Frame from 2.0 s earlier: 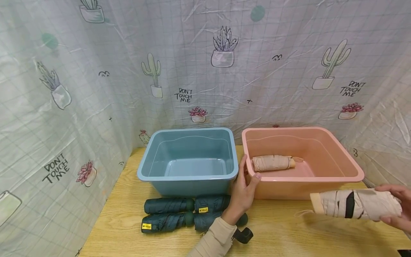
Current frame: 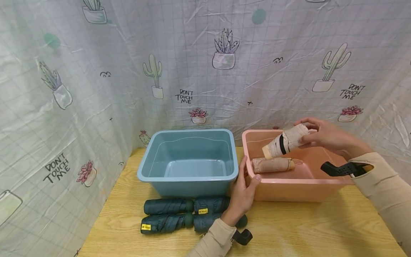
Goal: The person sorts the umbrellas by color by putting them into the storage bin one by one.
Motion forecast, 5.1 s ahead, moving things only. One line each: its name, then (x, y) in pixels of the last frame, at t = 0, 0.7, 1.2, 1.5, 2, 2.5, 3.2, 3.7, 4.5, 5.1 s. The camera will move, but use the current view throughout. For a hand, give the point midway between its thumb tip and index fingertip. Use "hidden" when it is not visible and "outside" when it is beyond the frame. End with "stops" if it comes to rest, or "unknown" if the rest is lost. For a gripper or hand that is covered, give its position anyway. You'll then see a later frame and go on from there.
beige folded umbrella with black stripe: (286, 141) (268, 148) (264, 153) (266, 154) (268, 155) (270, 158) stops
left hand: (252, 166) (251, 166) (252, 166) (251, 166) (251, 166) (251, 166) (250, 167) (250, 191) (144, 155) (142, 159)
right hand: (295, 134) (272, 141) (269, 148) (272, 148) (278, 152) (283, 151) (283, 147) (284, 157) (248, 205) (238, 203)

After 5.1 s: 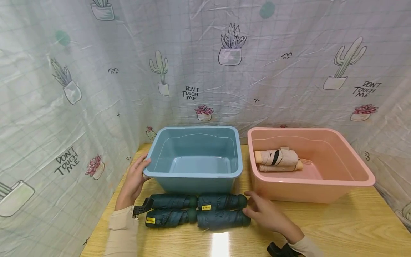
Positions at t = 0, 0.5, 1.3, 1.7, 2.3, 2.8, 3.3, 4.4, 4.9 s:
dark green folded umbrella: (222, 202) (222, 202) (214, 202) (210, 202) (206, 202) (203, 201) (191, 200) (169, 183) (187, 165)
right hand: (242, 202) (238, 201) (237, 201) (235, 200) (233, 199) (235, 199) (237, 200) (234, 171) (232, 154)

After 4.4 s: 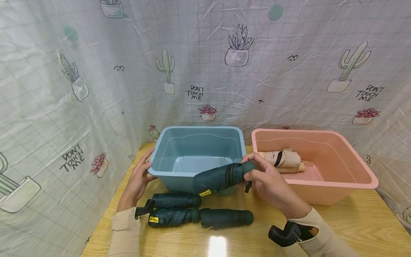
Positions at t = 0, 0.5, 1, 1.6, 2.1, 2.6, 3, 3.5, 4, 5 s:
dark green folded umbrella: (225, 177) (220, 163) (214, 145) (206, 134) (197, 137) (195, 148) (193, 149) (193, 150) (202, 152) (204, 157)
right hand: (242, 171) (239, 154) (232, 135) (218, 124) (204, 126) (196, 139) (192, 141) (196, 144) (210, 149) (208, 145)

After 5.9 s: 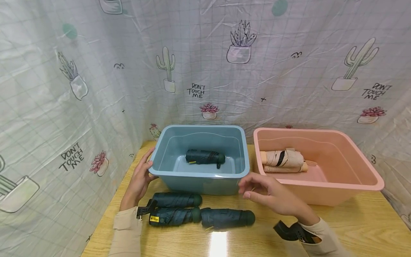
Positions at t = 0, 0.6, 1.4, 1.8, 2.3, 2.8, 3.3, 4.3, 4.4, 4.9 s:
dark green folded umbrella: (227, 218) (227, 218) (228, 218) (227, 218) (228, 215) (227, 213) (227, 213) (229, 204) (229, 203) (230, 194)
right hand: (242, 192) (249, 212) (245, 221) (246, 221) (243, 213) (240, 210) (238, 209) (242, 200) (242, 198) (245, 187)

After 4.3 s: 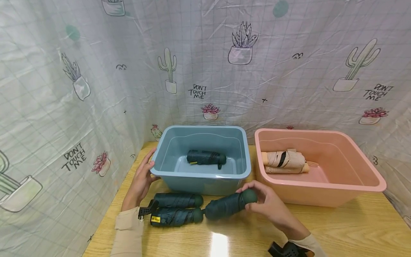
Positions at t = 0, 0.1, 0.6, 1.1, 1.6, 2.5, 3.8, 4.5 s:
dark green folded umbrella: (231, 204) (230, 204) (231, 195) (226, 165) (208, 141) (197, 154) (205, 161) (210, 168)
right hand: (243, 200) (243, 199) (246, 188) (245, 157) (220, 132) (197, 141) (207, 146) (209, 143)

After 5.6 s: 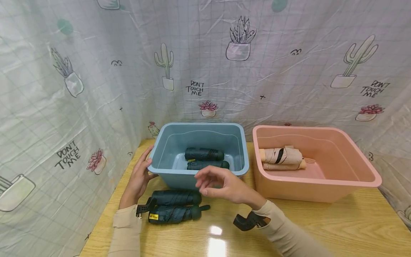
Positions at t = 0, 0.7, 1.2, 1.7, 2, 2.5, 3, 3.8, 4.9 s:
dark green folded umbrella: (175, 213) (175, 213) (175, 214) (176, 214) (180, 211) (187, 209) (188, 204) (193, 171) (194, 133)
right hand: (197, 186) (193, 211) (192, 215) (191, 215) (192, 211) (198, 205) (203, 200) (211, 169) (204, 130)

